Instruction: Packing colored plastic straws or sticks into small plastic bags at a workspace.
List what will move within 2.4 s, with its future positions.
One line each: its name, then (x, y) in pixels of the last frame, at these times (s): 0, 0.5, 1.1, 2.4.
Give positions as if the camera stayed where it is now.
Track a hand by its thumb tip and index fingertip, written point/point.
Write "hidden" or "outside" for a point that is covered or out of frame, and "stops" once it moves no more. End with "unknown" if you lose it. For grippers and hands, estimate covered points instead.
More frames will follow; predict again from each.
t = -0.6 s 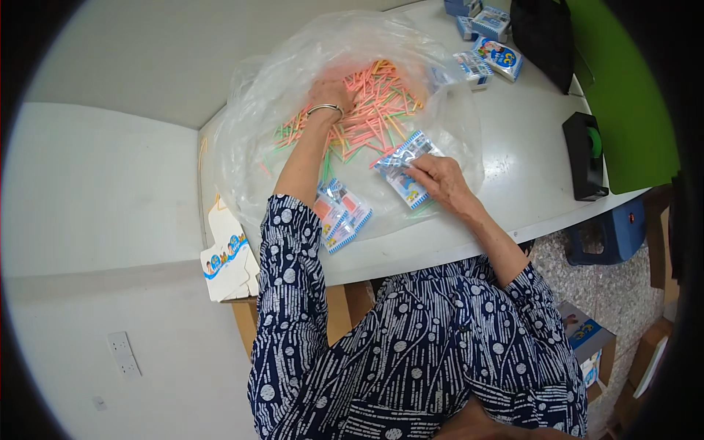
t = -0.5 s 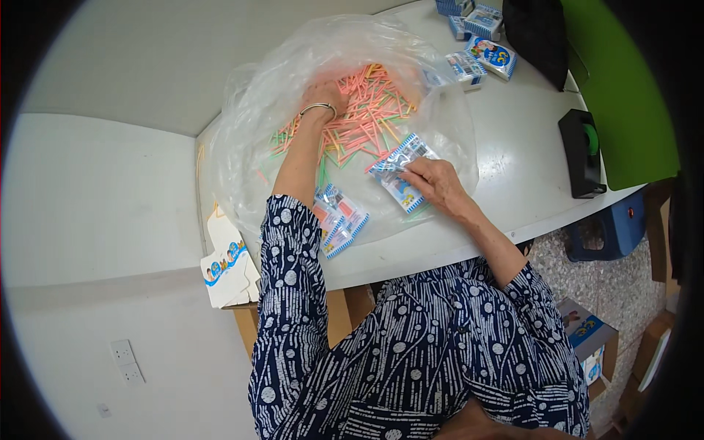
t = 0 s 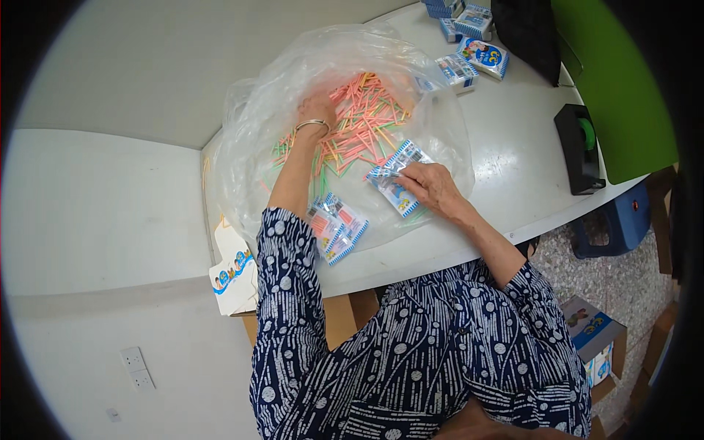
small blue-and-white plastic bag: (396, 166) (399, 139) (380, 104) (382, 149)
bunch of pink and orange straws: hidden (329, 104) (345, 107) (324, 108)
left hand: (329, 105)/(324, 99) (334, 98)/(338, 103) (362, 99)/(357, 94) (316, 93)/(335, 95)
right hand: (402, 181)/(406, 179) (402, 143)/(396, 148) (379, 101)/(369, 96) (386, 146)/(386, 155)

